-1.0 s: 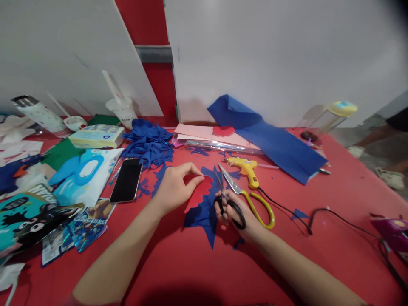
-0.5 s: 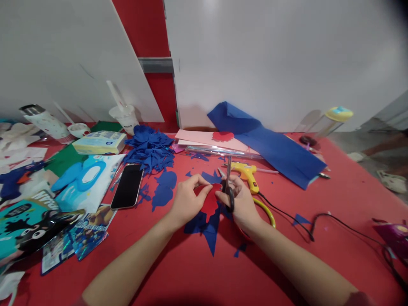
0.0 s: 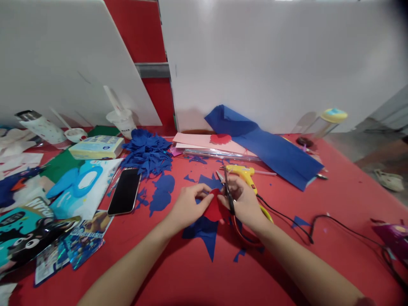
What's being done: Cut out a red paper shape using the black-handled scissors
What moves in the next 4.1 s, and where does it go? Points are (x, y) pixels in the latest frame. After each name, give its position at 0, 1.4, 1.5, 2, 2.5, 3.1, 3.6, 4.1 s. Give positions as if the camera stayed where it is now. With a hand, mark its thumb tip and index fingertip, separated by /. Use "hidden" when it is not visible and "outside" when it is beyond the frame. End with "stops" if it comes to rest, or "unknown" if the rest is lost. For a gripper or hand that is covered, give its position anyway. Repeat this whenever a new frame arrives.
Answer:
black-handled scissors: (228, 194) (229, 212) (229, 212) (229, 211) (228, 213) (227, 216) (228, 216) (223, 212)
red paper shape: (215, 207) (200, 214) (200, 214) (198, 213) (196, 216) (195, 219) (195, 219) (200, 210)
left hand: (214, 195)/(214, 198) (204, 192)/(203, 200) (203, 193)/(202, 200) (201, 193)/(198, 195) (202, 197)/(199, 200) (203, 200)/(199, 202) (202, 199)/(198, 201) (202, 191)/(197, 186)
right hand: (217, 198)/(223, 184) (225, 225)/(218, 214) (224, 225)/(218, 214) (224, 225)/(214, 214) (225, 226)/(215, 218) (227, 231)/(215, 222) (226, 231)/(215, 223) (228, 219)/(218, 222)

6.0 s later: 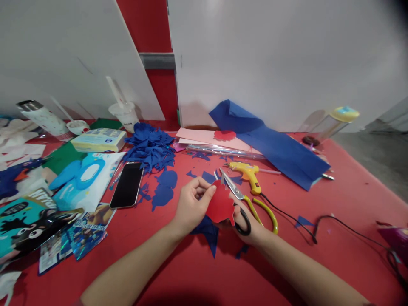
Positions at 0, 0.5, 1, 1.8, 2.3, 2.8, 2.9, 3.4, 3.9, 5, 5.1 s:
black-handled scissors: (236, 212) (237, 216) (234, 217) (234, 193) (238, 190) (236, 192) (236, 192) (241, 191) (242, 203) (232, 221) (232, 222)
red paper shape: (221, 203) (222, 204) (222, 205) (220, 201) (219, 213) (218, 213) (218, 213) (214, 204) (212, 213) (194, 243) (194, 243)
small blue cutout shape: (202, 227) (202, 227) (202, 227) (202, 227) (202, 227) (202, 227) (202, 227) (202, 227) (202, 227) (201, 229) (191, 223)
left hand: (218, 187)/(211, 193) (217, 187)/(210, 195) (218, 188)/(212, 198) (212, 184)/(207, 192) (218, 194)/(215, 199) (217, 195)/(215, 200) (217, 195)/(216, 200) (212, 195)/(209, 193) (215, 200)/(212, 197) (200, 221)/(201, 220) (188, 212)/(190, 211)
right hand: (234, 209)/(213, 202) (228, 208)/(215, 204) (227, 213)/(222, 210) (225, 191)/(227, 191) (225, 192)/(229, 183) (222, 197)/(228, 184) (222, 198)/(228, 185) (227, 192)/(234, 183) (227, 203)/(230, 193) (219, 221)/(222, 210) (219, 223)/(222, 212)

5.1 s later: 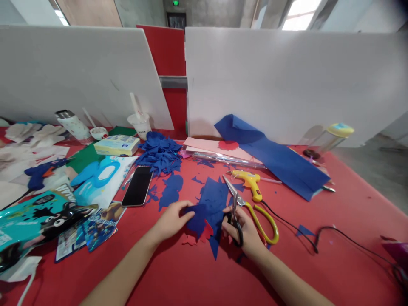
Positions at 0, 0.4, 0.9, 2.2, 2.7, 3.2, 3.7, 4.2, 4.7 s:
black-handled scissors: (233, 221) (232, 222) (233, 223) (232, 207) (230, 204) (228, 206) stops
red paper shape: (199, 235) (199, 235) (199, 235) (199, 235) (199, 235) (199, 235) (197, 227) (215, 222) (214, 218)
blue strip with pointed end: (214, 207) (214, 207) (214, 207) (208, 168) (200, 188) (201, 189) (201, 188) (210, 207) (211, 201)
small blue cutout shape: (196, 219) (174, 192) stops
left hand: (194, 211)/(195, 211) (171, 196)/(169, 187) (198, 208)/(202, 199) (199, 188)/(207, 169) (189, 188)/(196, 176) (190, 192)/(196, 179) (191, 193)/(198, 179) (196, 208)/(210, 200) (196, 213)/(211, 198)
right hand: (222, 222)/(224, 213) (221, 224)/(224, 215) (219, 227)/(221, 218) (232, 215)/(231, 201) (236, 212)/(232, 199) (215, 242)/(206, 238) (209, 244)/(199, 241) (226, 223)/(219, 226) (224, 216)/(210, 217)

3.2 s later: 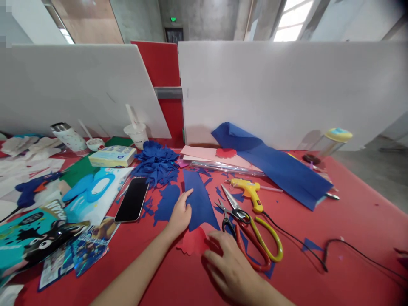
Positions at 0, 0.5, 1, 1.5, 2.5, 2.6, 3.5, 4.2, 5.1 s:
red paper shape: (195, 241) (192, 252) (211, 245) (210, 238) (209, 234) (209, 231) (212, 223) (211, 226) (208, 232)
blue strip with pointed end: (199, 201) (199, 201) (209, 221) (210, 214) (210, 208) (207, 206) (211, 205) (204, 209) (210, 216)
left hand: (187, 204)/(194, 190) (189, 206)/(195, 190) (193, 223)/(208, 214) (194, 229)/(209, 211) (202, 227)/(210, 212) (202, 224)/(207, 207) (197, 214)/(203, 209) (201, 213)/(205, 216) (204, 218)/(210, 219)
right hand: (214, 263)/(204, 259) (208, 266)/(196, 263) (225, 241)/(218, 245) (223, 232)/(208, 235) (218, 229)/(211, 221) (219, 226)/(217, 214) (219, 221)/(224, 228) (218, 224)/(222, 229) (215, 229)/(219, 234)

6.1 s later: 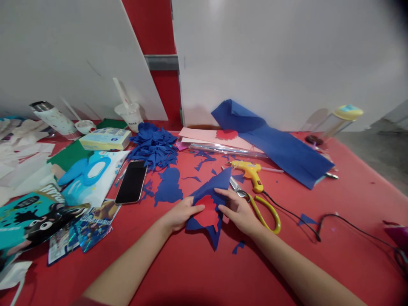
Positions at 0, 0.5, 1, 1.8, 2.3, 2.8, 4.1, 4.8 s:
black-handled scissors: (225, 204) (225, 204) (224, 203) (247, 203) (240, 214) (234, 213) (229, 213) (227, 213)
red paper shape: (207, 212) (204, 208) (202, 208) (201, 205) (201, 203) stops
blue strip with pointed end: (212, 199) (206, 197) (205, 195) (204, 190) stops
left hand: (209, 208)/(212, 203) (207, 204)/(209, 203) (205, 203)/(206, 207) (201, 198)/(204, 193) (201, 197)/(204, 194) (202, 197)/(204, 196) (202, 196)/(203, 193) (200, 194)/(202, 190)
right hand: (219, 205)/(214, 191) (229, 199)/(228, 194) (232, 204)/(229, 198) (242, 204)/(250, 205) (237, 217)/(247, 217) (230, 216)/(239, 217) (229, 215)/(234, 219) (228, 213)/(234, 217)

